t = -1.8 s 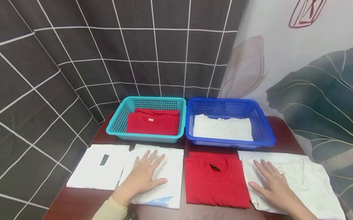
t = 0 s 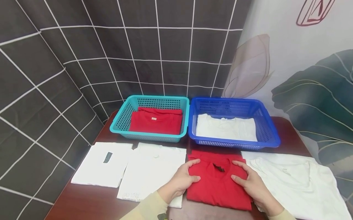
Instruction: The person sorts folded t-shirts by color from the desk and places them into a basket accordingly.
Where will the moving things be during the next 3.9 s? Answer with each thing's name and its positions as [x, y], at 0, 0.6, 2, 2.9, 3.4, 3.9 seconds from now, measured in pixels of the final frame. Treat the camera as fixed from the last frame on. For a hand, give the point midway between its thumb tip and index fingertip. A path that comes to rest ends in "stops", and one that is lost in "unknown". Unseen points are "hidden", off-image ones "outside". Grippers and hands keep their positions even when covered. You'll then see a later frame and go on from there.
folded red t-shirt with black tag: [218, 180] [212, 176] [154, 109] [155, 116] [155, 121] [157, 121]
left hand: [203, 170] [195, 163] [140, 99] [145, 108] [139, 108] [137, 150]
right hand: [234, 169] [233, 167] [171, 101] [168, 110] [170, 109] [178, 144]

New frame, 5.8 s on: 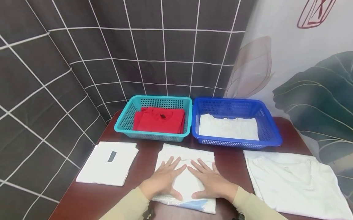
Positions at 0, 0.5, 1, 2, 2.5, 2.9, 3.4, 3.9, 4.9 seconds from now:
folded white t-shirt with blue print: [186, 177] [200, 179] [198, 179] [197, 179] [196, 178] [200, 177] [212, 162] [225, 131] [233, 112]
left hand: [187, 183] [201, 184] [177, 165] [183, 165] [182, 162] [182, 160] [191, 148] [205, 118] [216, 102]

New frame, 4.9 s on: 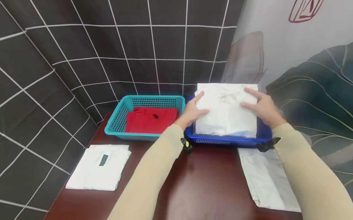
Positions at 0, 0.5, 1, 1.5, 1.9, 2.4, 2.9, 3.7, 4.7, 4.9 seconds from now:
folded white t-shirt with blue print: [226, 111] [225, 114] [223, 117] [217, 121] stops
large plain white folded t-shirt: [284, 180] [284, 180] [284, 180] [284, 180] [284, 180] [288, 180] [287, 178] [248, 180] [192, 174] [191, 174]
left hand: [209, 101] [208, 106] [203, 106] [198, 112] [226, 155] [265, 186] [270, 193] [225, 190] [170, 185] [169, 185]
right hand: [246, 95] [243, 103] [241, 103] [260, 108] [286, 132] [282, 154] [276, 160] [238, 163] [186, 157] unknown

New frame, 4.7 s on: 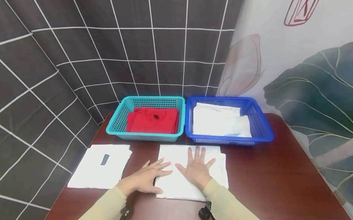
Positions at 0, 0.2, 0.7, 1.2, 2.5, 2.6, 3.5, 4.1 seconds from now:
large plain white folded t-shirt: [192, 172] [191, 172] [191, 173] [191, 173] [192, 171] [192, 172] [213, 155] [230, 123]
left hand: [170, 183] [169, 183] [168, 166] [169, 163] [171, 162] [171, 161] [186, 143] [203, 112]

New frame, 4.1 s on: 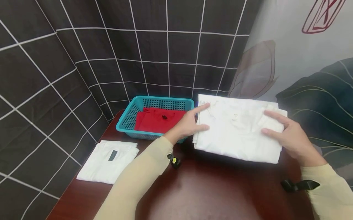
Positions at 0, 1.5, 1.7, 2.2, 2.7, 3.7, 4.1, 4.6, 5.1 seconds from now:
folded white t-shirt with dark label: [109, 162] [109, 162] [109, 162] [109, 162] [109, 162] [114, 163] [119, 165] [133, 169] [137, 169]
left hand: [212, 116] [218, 115] [217, 117] [200, 116] [153, 152] [120, 162] [126, 164] [141, 167] [145, 167]
right hand: [267, 121] [259, 113] [260, 115] [262, 126] [220, 163] [167, 164] [156, 162] [149, 163] unknown

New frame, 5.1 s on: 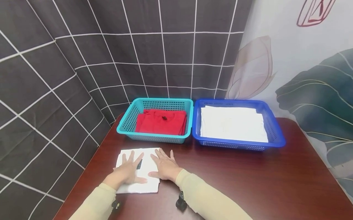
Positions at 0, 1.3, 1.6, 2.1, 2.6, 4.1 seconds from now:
folded white t-shirt with dark label: [138, 170] [192, 175] [197, 177] [195, 176] [195, 176] [202, 174]
left hand: [146, 168] [202, 173] unknown

